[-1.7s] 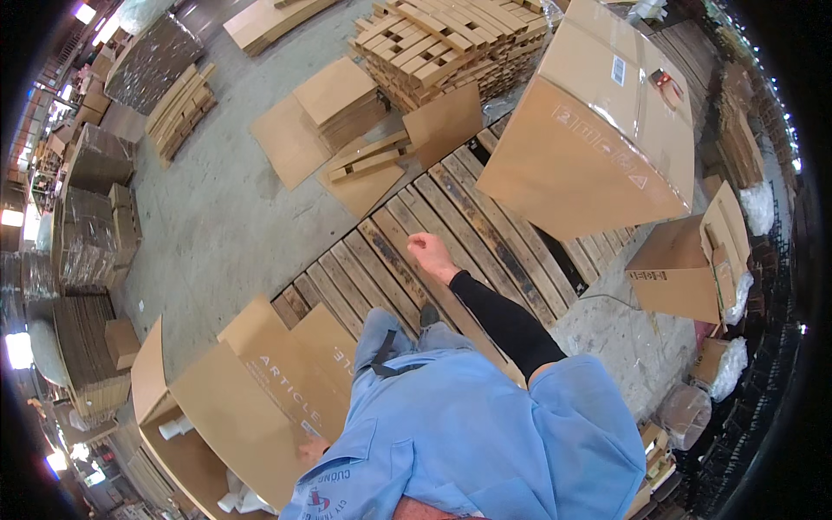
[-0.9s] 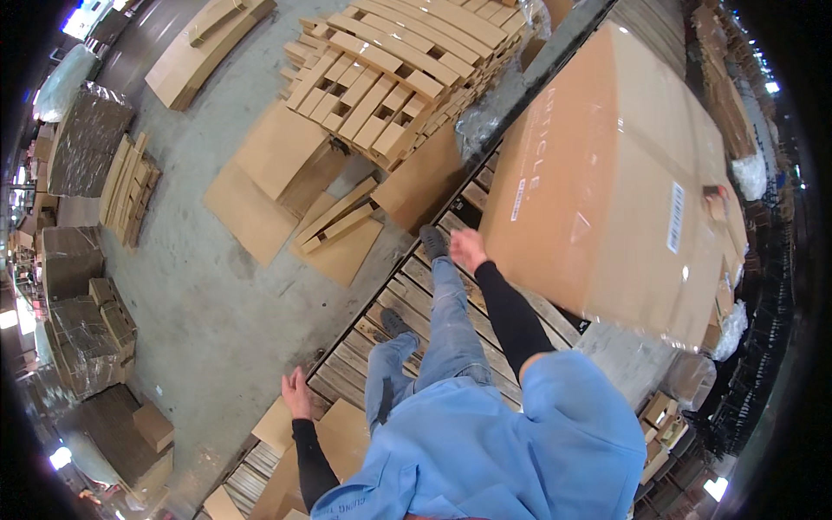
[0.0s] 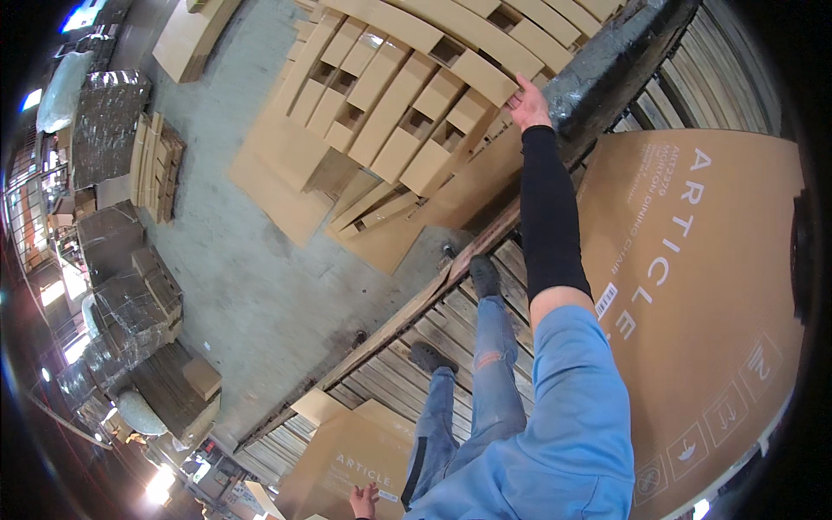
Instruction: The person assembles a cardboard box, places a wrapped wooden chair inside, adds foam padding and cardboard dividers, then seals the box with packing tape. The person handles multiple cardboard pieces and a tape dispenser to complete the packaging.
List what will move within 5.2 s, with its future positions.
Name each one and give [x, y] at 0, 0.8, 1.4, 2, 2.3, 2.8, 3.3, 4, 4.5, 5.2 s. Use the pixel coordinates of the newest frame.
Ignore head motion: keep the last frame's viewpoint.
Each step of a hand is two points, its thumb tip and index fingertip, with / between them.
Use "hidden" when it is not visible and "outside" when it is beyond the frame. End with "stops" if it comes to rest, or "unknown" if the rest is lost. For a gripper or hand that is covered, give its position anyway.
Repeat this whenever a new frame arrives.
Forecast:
long notched cardboard spacer: [452, 19] [337, 79] [231, 485] outside outside outside outside outside outside outside
long notched cardboard spacer: [410, 29] [294, 127] [271, 502] outside outside outside outside outside outside outside
left hand: [369, 482]/[367, 482] [397, 451]/[395, 444] [291, 512]/[274, 495] outside outside outside outside outside outside outside
right hand: [516, 73]/[517, 76] [491, 188]/[497, 170] [372, 518]/[354, 506] outside outside outside outside outside outside outside

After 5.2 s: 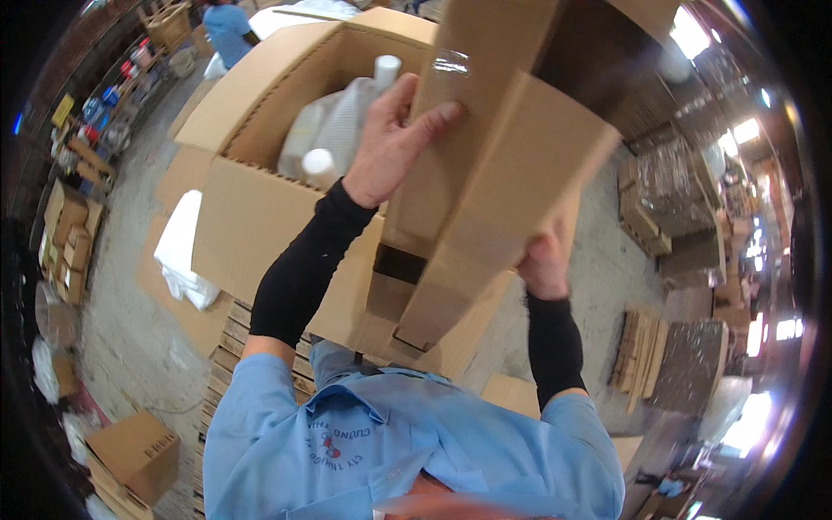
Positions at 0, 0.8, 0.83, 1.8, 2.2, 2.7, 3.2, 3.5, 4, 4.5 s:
long notched cardboard spacer: [526, 175] [451, 185] [446, 183] [425, 165] [579, 155] [539, 124] [483, 75] [459, 58] [450, 45] [447, 75]
long notched cardboard spacer: [458, 84] hidden hidden [377, 89] [335, 163] [329, 196] [314, 194] [316, 203] [329, 229] [318, 241]
left hand: [448, 113]/[443, 99] [426, 99]/[429, 101] [423, 99]/[426, 100] [407, 96]/[389, 85] [388, 150]/[377, 134] [374, 214]/[373, 203] [363, 202]/[357, 195] [368, 195]/[365, 194] stops
right hand: [527, 218]/[524, 166] [481, 208]/[502, 140] [475, 206]/[498, 140] [453, 125]/[479, 92] [599, 125]/[580, 117] [537, 108]/[522, 91] [466, 67]/[452, 48] [444, 49]/[429, 37] [433, 39]/[419, 35] [433, 62]/[418, 47]

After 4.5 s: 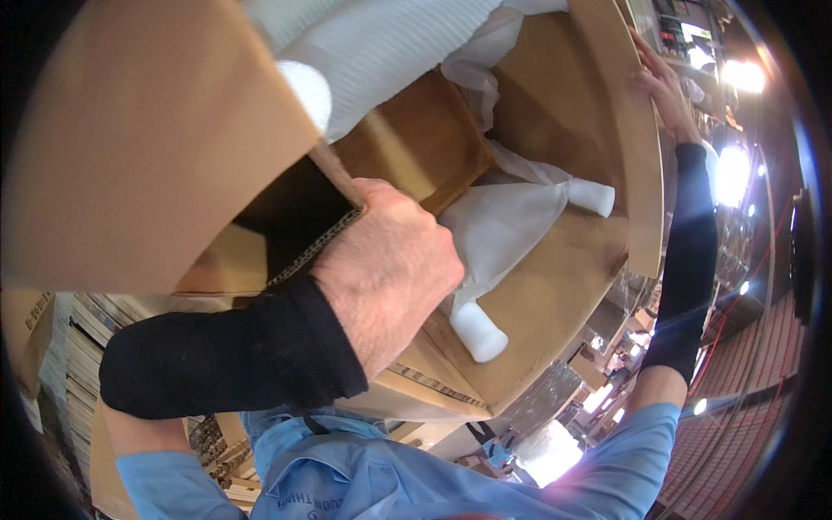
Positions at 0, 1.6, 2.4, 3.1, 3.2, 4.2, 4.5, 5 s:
long notched cardboard spacer: [627, 104] hidden [632, 201] [629, 194] [630, 196] [619, 191] [620, 181] [626, 180]
long notched cardboard spacer: [247, 195] [200, 177] [306, 222] stops
left hand: [391, 278]/[388, 264] [414, 251]/[425, 247] [594, 207]/[601, 175] [601, 213]/[602, 189] [605, 217]/[610, 187] [594, 208]/[594, 190] [596, 214]/[591, 191] [594, 219]/[594, 196]
right hand: [636, 77]/[630, 32] [581, 63]/[605, 17] [636, 232]/[653, 192] [625, 224]/[644, 192] [625, 224]/[646, 192] [611, 214]/[631, 187] [614, 209]/[628, 181] [619, 212]/[628, 191]

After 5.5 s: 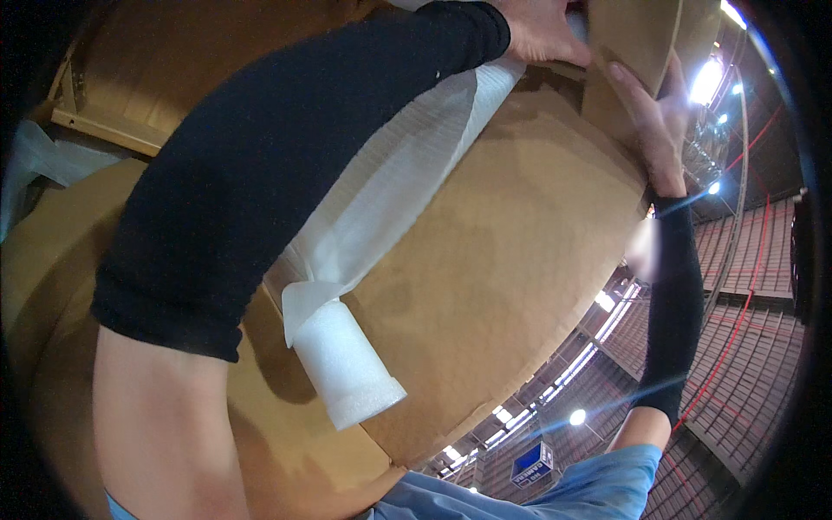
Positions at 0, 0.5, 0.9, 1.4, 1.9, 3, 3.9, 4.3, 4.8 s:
long notched cardboard spacer: [633, 45] outside hidden outside stops
long notched cardboard spacer: [71, 234] [71, 234] hidden hidden hidden outside hidden hidden hidden
left hand: [590, 56]/[566, 17] outside unknown

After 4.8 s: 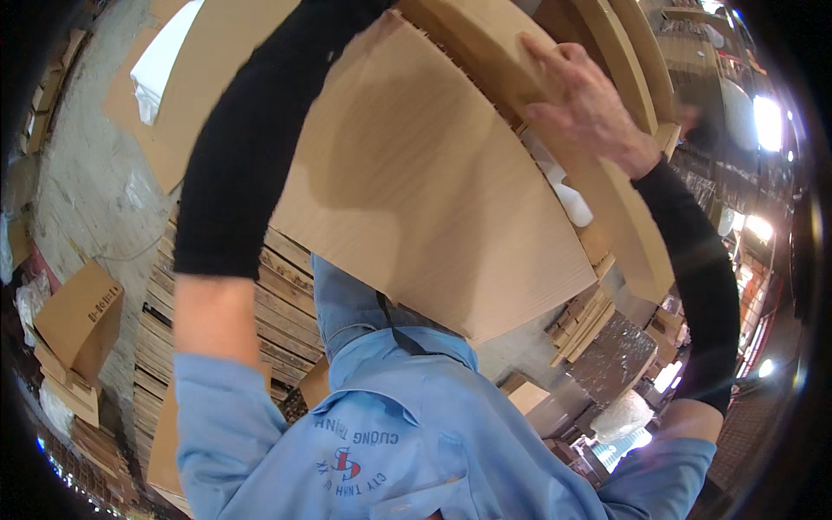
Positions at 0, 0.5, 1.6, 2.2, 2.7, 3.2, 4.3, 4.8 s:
long notched cardboard spacer: [539, 91] [477, 69] [572, 181] [579, 186] [553, 168] [537, 175] [531, 199] [535, 205]
left hand: outside [407, 21]/[414, 7] [577, 196]/[564, 197] [557, 228]/[541, 233] [565, 237]/[556, 246] [556, 231]/[550, 242] [571, 242]/[548, 253] [547, 220]/[545, 246]
right hand: [536, 103]/[529, 39] [489, 88]/[477, 39] [588, 238]/[594, 206] [580, 242]/[583, 205] [563, 228]/[564, 196] [557, 236]/[558, 205] [558, 248]/[562, 224] [566, 256]/[570, 239]

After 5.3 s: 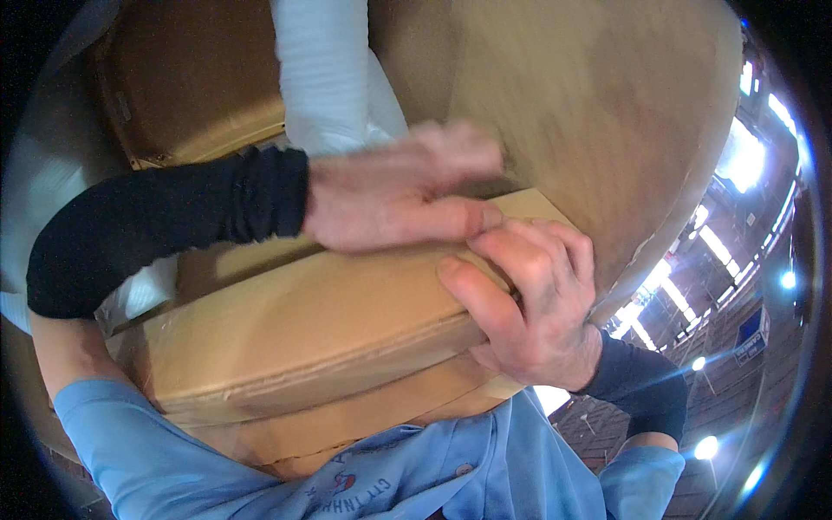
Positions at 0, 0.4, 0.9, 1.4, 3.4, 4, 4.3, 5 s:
long notched cardboard spacer: [318, 325] [269, 334] [180, 334] [130, 263] hidden hidden hidden hidden
left hand: [486, 225]/[473, 184] [232, 445]/[147, 358] [79, 349]/[81, 337] [206, 457]/[188, 456] [351, 435]/[350, 432] [373, 441]/[375, 438] [381, 424]/[384, 420] [406, 424]/[409, 420]
right hand: [468, 312]/[447, 273] [403, 319]/[386, 250] [322, 290]/[373, 223] [297, 214]/[260, 139] outside [299, 436]/[292, 434] [308, 426]/[303, 423] [298, 439]/[294, 438]

